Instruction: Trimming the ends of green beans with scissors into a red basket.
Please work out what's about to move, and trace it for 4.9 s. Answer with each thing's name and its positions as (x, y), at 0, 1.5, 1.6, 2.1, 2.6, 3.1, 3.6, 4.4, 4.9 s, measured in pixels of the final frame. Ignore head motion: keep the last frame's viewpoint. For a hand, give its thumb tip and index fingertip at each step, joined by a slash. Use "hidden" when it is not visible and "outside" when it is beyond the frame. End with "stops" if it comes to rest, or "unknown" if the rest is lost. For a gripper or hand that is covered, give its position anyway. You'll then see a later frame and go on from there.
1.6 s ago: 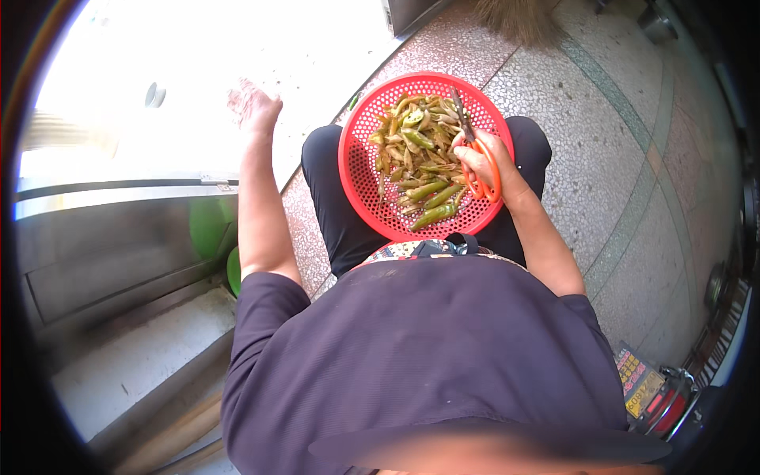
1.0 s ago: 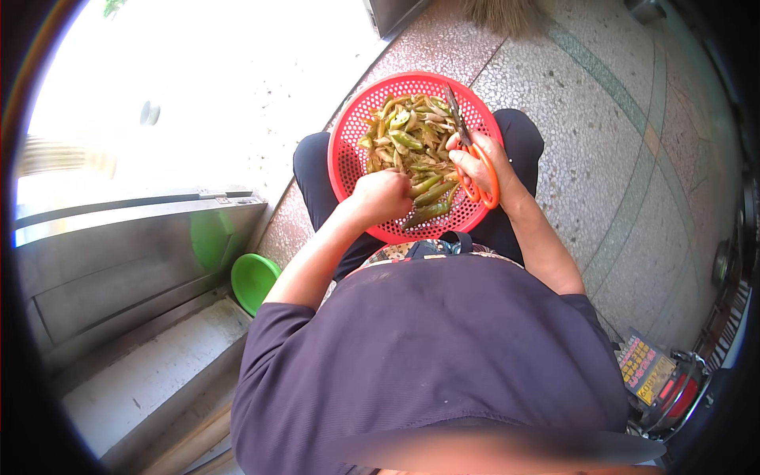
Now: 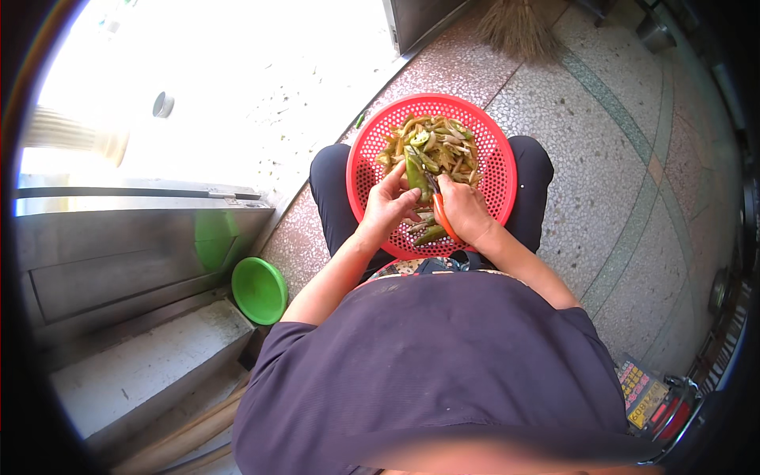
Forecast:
plump green bean pod: (416, 173) (410, 173) (408, 168) (410, 172) (401, 159) (408, 159) (409, 157) (394, 155) (399, 164)
left hand: (419, 192)/(409, 160) (403, 184)/(401, 168) (403, 182)/(400, 169) (403, 178)/(404, 170) (394, 163)/(395, 155) (401, 163)/(403, 159) (406, 169)/(402, 163) (402, 169)/(399, 161) (409, 179)/(402, 168)
right hand: (434, 205)/(443, 189) (443, 189)/(449, 183) (445, 195)/(451, 186) (434, 203)/(437, 196) (438, 200)/(439, 186) (436, 202)/(440, 196) (433, 207)/(439, 200) (436, 198)/(441, 188) (436, 195)/(437, 187)

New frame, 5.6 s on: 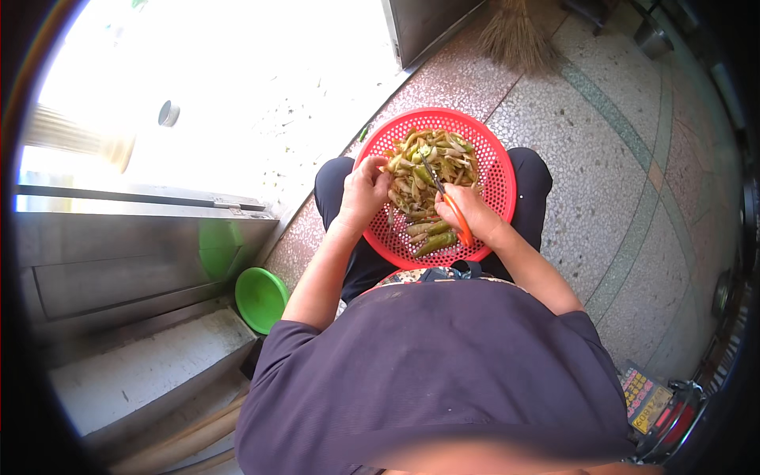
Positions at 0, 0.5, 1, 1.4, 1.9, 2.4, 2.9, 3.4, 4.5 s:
orange-handled scissors: (444, 197) (433, 209) (437, 207) (465, 177) (491, 180) (490, 180) (465, 210) (435, 206) (437, 204)
green bean pod: hidden hidden hidden (445, 223) (445, 223) (453, 226) (419, 176) (423, 187) (416, 185)
left hand: (387, 173)/(386, 165) (395, 176)/(392, 157) (397, 180)/(390, 147) (296, 127)/(278, 114) (423, 224)/(422, 218) (441, 234)/(435, 228) (420, 194)/(413, 173) (426, 204)/(414, 174) (413, 195)/(411, 173)
right hand: (438, 203)/(442, 201) (427, 223)/(422, 219) (426, 219)/(429, 219) (451, 186)/(451, 186) (476, 186)/(475, 184) (475, 186)/(473, 184) (456, 201)/(458, 191) (440, 203)/(448, 191) (442, 204)/(445, 200)

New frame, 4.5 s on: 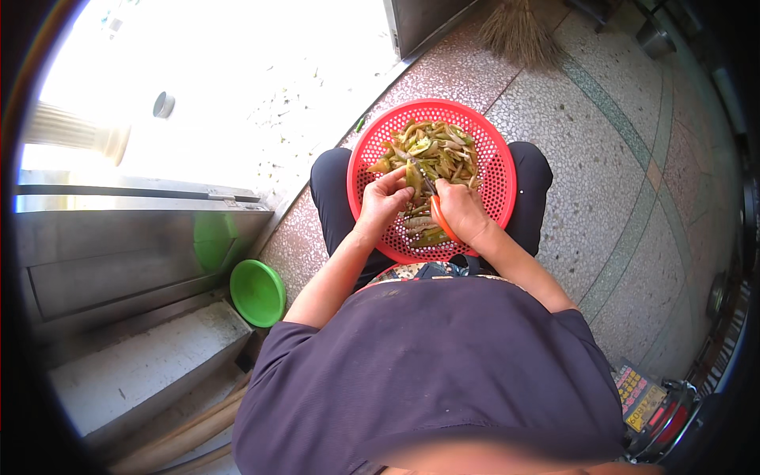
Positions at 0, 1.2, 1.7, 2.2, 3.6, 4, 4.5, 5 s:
orange-handled scissors: (435, 198) (436, 202) (443, 197) (442, 194) (443, 214) (430, 221) (441, 213) (437, 209)
green bean pod: (413, 178) (407, 167) (408, 158) (404, 167) hidden hidden hidden hidden
left hand: (410, 189)/(409, 166) (413, 178)/(399, 149) (402, 173)/(404, 172) (401, 179)/(403, 178) (291, 111)/(263, 98) (350, 158)/(343, 140) (395, 182)/(393, 178) (415, 186)/(413, 184)
right hand: (440, 198)/(442, 194) (442, 195)/(443, 190) (441, 202)/(447, 194) (437, 208)/(440, 205) (445, 222)/(449, 220) (439, 236)/(447, 234) (443, 219)/(445, 210) (441, 202)/(443, 194)

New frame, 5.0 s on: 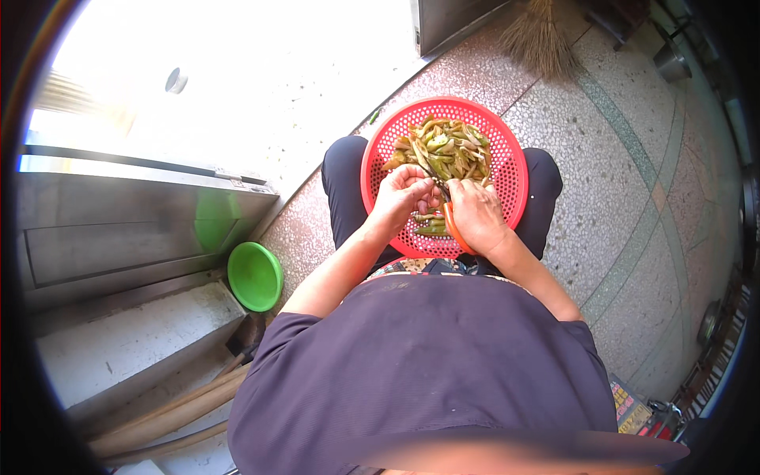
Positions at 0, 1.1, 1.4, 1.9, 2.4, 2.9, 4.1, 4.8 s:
orange-handled scissors: (448, 205) (459, 203) (452, 209) (468, 194) (471, 184) (468, 198) (446, 206) (447, 207)
long yellowish bean pod: hidden hidden hidden (429, 200) (435, 206) (422, 148) (428, 157) (422, 153)
left hand: (429, 181)/(426, 179) (418, 170)/(419, 173) (422, 170)/(422, 174) (334, 118)/(322, 104) (416, 201)/(421, 191) (414, 179)/(413, 162) (433, 183)/(434, 174) (422, 168)/(408, 138)
right hand: (452, 199)/(454, 192) (456, 200)/(460, 193) (453, 205)/(458, 195) (461, 196)/(466, 194) (466, 190)/(467, 187) (462, 201)/(467, 189) (454, 196)/(457, 188) (455, 199)/(456, 193)

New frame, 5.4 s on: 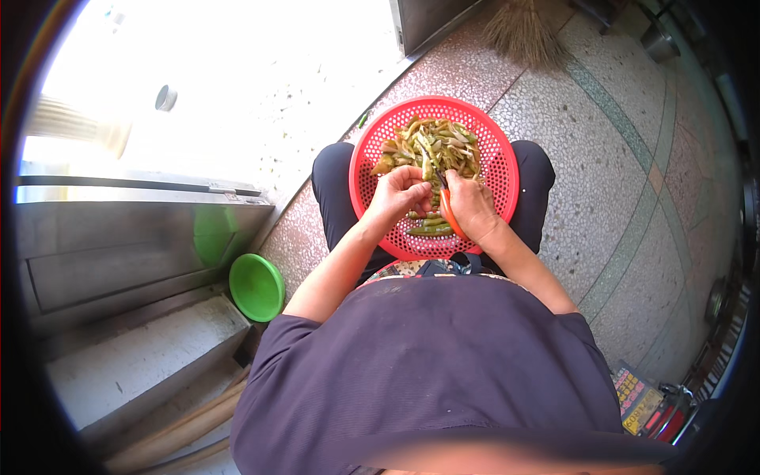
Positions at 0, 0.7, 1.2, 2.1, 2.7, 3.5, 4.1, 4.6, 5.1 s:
orange-handled scissors: (445, 194) (437, 206) (445, 199) (456, 184) (443, 207) (440, 206) (452, 192) (442, 199) (483, 172)
long yellowish bean pod: (426, 166) (419, 166) (410, 162) hidden hidden hidden hidden hidden hidden
left hand: (429, 183)/(430, 179) (418, 175)/(417, 168) (410, 166)/(413, 171) (382, 188)/(390, 183) (410, 175)/(412, 172) (418, 175)/(421, 172) (412, 168)/(413, 174) (408, 166)/(407, 164) (347, 139)/(342, 134)
right hand: (447, 192)/(452, 185) (445, 198)/(447, 193) (442, 208)/(442, 201) (449, 192)/(451, 190) (446, 197)/(448, 184) (445, 197)/(449, 186) (450, 196)/(455, 190) (443, 197)/(449, 193) (472, 179)/(474, 174)

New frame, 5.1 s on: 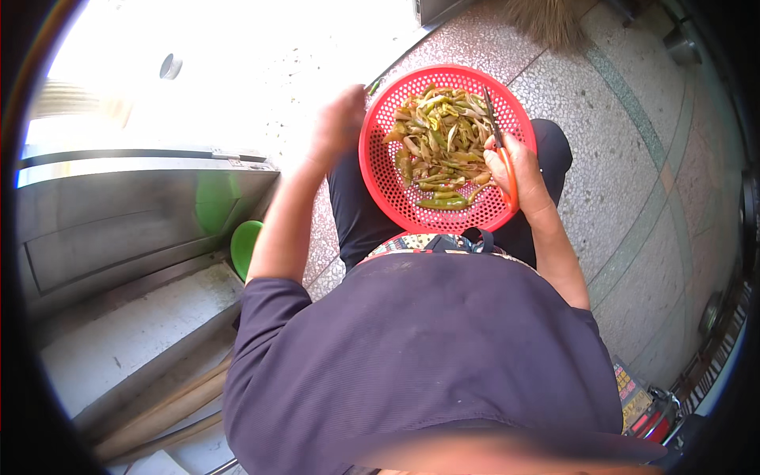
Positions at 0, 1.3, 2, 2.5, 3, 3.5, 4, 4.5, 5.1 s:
orange-handled scissors: (500, 147) (465, 171) (461, 174) (466, 165) (457, 171) (460, 162) (459, 166) (453, 170) (459, 165)
light green bean pod: hidden (440, 159) (438, 148) (423, 134) (435, 138) (431, 129) (430, 133) (432, 125) (436, 133)
left hand: (358, 104)/(353, 99) (429, 172)/(438, 147) (430, 159)/(432, 138) (416, 148)/(419, 132) (429, 147)/(430, 127) (426, 143)/(431, 147) (422, 142)/(421, 137) (427, 134)/(428, 131) (431, 144)/(432, 149)
right hand: (488, 153)/(490, 148) (460, 179)/(460, 171) (457, 175)/(465, 164) (458, 169)/(465, 163) (454, 172)/(460, 160) (455, 166)/(458, 160) (454, 169)/(457, 161) (456, 165)/(459, 154) (456, 162)/(462, 160)

